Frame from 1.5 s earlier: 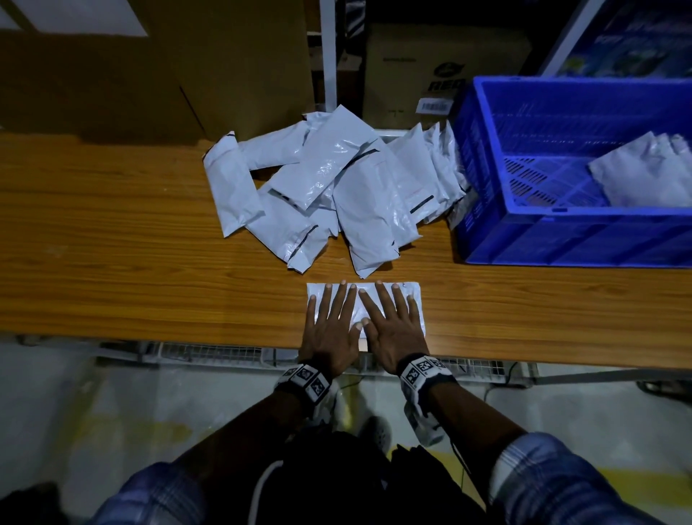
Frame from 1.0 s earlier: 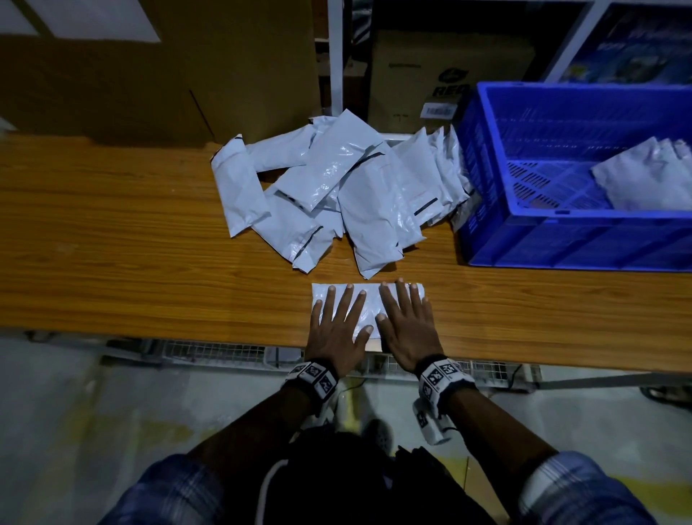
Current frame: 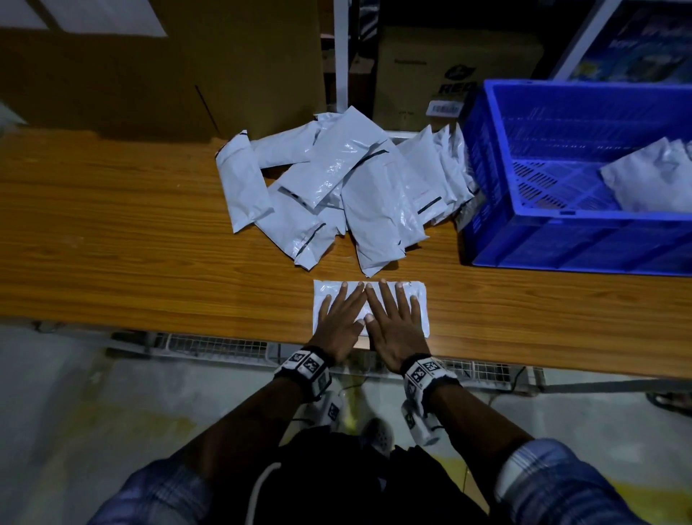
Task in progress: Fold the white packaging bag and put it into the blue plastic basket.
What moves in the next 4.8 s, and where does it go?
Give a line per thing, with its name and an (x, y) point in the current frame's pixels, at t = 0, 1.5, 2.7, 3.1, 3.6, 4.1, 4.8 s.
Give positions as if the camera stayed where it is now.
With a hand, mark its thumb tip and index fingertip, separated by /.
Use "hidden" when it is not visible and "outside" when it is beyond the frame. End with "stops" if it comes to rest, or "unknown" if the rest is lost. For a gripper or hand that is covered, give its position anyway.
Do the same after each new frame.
white packaging bag: (371, 308) (370, 307) (370, 306) (371, 302) (370, 296) (381, 246) (688, 113)
left hand: (361, 318)/(367, 288) (368, 320)/(367, 290) (365, 328)/(362, 291) (356, 327)/(363, 284) (342, 317)/(360, 275) (361, 258)/(379, 213) (627, 113)/(666, 98)
right hand: (370, 316)/(371, 286) (377, 316)/(377, 288) (373, 330)/(375, 289) (383, 324)/(378, 286) (387, 308)/(371, 273) (415, 255)/(399, 216) (683, 149)/outside

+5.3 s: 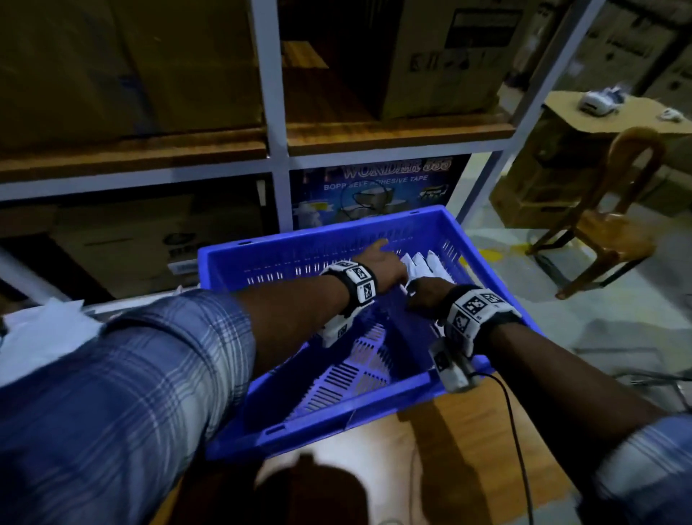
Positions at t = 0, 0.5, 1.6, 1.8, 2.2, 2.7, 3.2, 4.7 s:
white packaging bag: (411, 281) (413, 286) (410, 292) (410, 290) (396, 316) stops
white packaging bag: (79, 450) (79, 450) (79, 450) (79, 450) (79, 450) (79, 450) (85, 465) outside
left hand: (391, 280)/(398, 284) (394, 290)/(405, 283) (387, 311)/(385, 306) (384, 309)/(382, 302) (362, 282)/(366, 270) (111, 475)/(136, 416) (34, 498)/(51, 454) outside
right hand: (405, 298)/(418, 283) (388, 312)/(387, 303) unknown

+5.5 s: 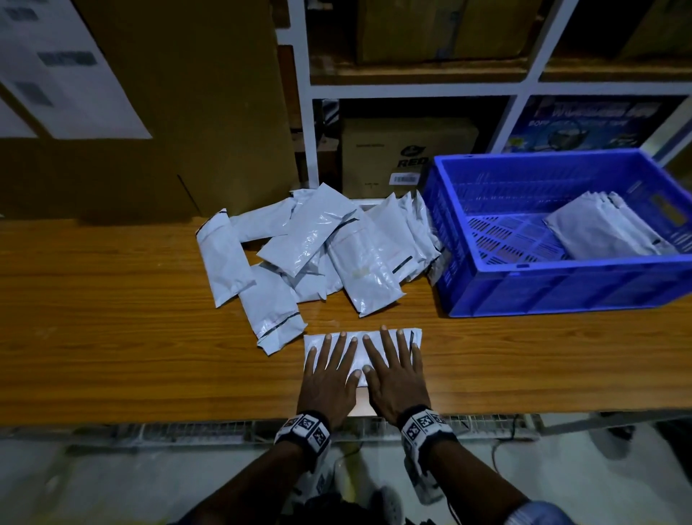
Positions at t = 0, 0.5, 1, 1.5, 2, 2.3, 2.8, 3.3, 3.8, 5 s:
left hand: (355, 371)/(351, 339) (360, 367)/(354, 337) (355, 365)/(351, 335) (360, 369)/(354, 337) (357, 366)/(353, 336) (362, 368)/(353, 338) (358, 369)/(351, 339) (359, 369)/(352, 339) (358, 364)/(338, 325) (362, 372)/(354, 342)
right hand: (369, 367)/(369, 338) (369, 366)/(369, 337) (369, 362)/(368, 335) (373, 359)/(367, 328) (372, 360)/(369, 333) (371, 359)/(367, 331) (373, 362)/(367, 335) (372, 357)/(367, 329) (383, 355)/(380, 336) (376, 372)/(374, 346)

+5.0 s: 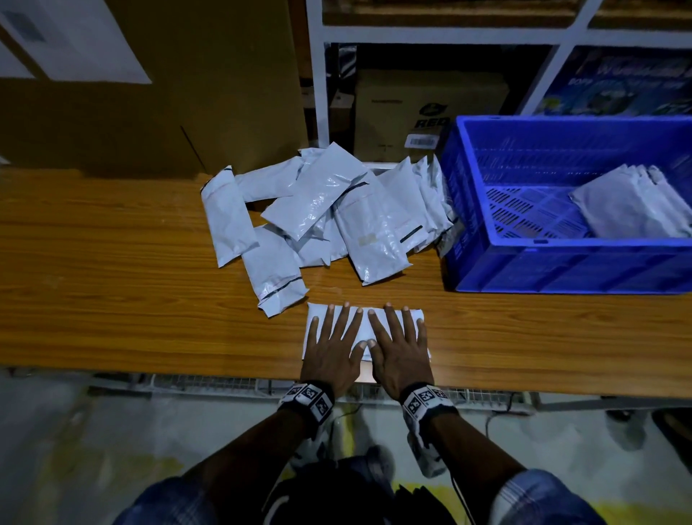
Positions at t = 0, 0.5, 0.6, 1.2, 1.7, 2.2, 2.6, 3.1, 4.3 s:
white packaging bag: (365, 332) (362, 331) (361, 331) (360, 331) (361, 331) (360, 333) (363, 334) (364, 334) (356, 260)
left hand: (361, 340)/(354, 310) (353, 338)/(352, 309) (350, 338)/(350, 309) (355, 348)/(351, 314) (355, 345)/(351, 313) (357, 349)/(355, 316) (362, 350)/(358, 316) (359, 357)/(354, 317) (337, 269)/(353, 221)
right hand: (375, 342)/(375, 315) (369, 338)/(367, 308) (366, 342)/(364, 314) (368, 339)/(366, 309) (371, 342)/(371, 313) (373, 340)/(374, 309) (375, 344)/(377, 315) (373, 347)/(378, 313) (405, 261)/(376, 217)

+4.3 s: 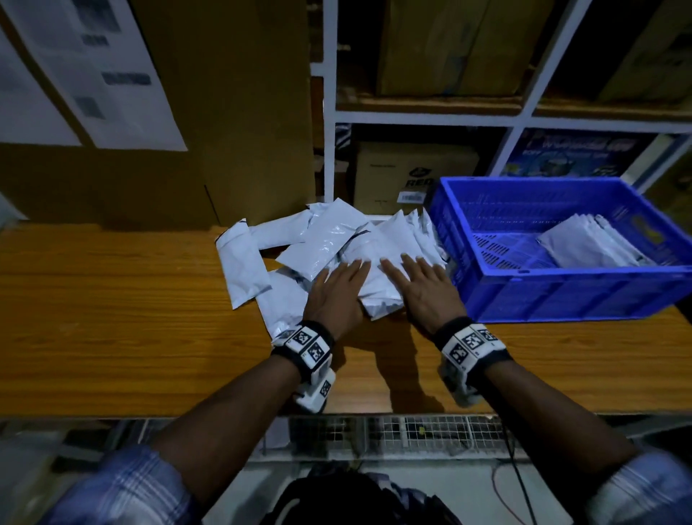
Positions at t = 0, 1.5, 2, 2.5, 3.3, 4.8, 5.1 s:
white packaging bag: (376, 285) (585, 242) (577, 233) (577, 233) (564, 243) stops
white packaging bag: (323, 238) (323, 238) (323, 238) (323, 238) (323, 238) (318, 229) (335, 253)
left hand: (355, 296)/(368, 255) (561, 230)/(561, 235) (557, 233)/(560, 227) (555, 251)/(541, 250) (481, 201)/(479, 182) (326, 265)/(314, 230) (327, 278)/(325, 242)
right hand: (415, 287)/(389, 250) (584, 236)/(589, 232) (568, 242)/(569, 247) (570, 246)/(580, 252) (483, 211)/(485, 178) (337, 233)/(320, 217) (348, 261)/(333, 238)

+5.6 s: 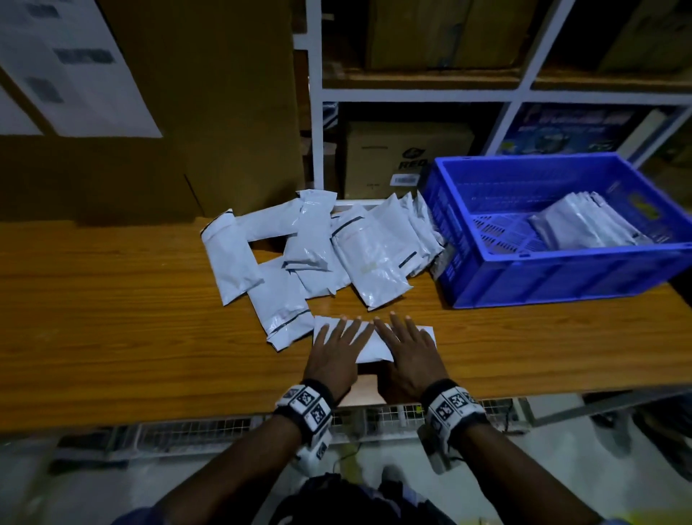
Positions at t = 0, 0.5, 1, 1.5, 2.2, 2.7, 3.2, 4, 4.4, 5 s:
white packaging bag: (371, 341) (391, 350) stops
left hand: (348, 361)/(369, 320) (379, 367)/(372, 338) (384, 358)/(375, 332) (379, 352)/(373, 329) (379, 353)/(373, 328) (370, 357)/(371, 326) (380, 364)/(370, 333) (399, 371)/(392, 346) (370, 350)/(371, 323) (377, 354)/(370, 326)
right hand: (386, 362)/(381, 318) (400, 351)/(398, 322) (393, 355)/(393, 327) (393, 345)/(391, 319) (389, 350)/(388, 324) (385, 360)/(382, 330) (396, 351)/(394, 323) (399, 344)/(395, 318) (391, 350)/(387, 323) (401, 349)/(400, 321)

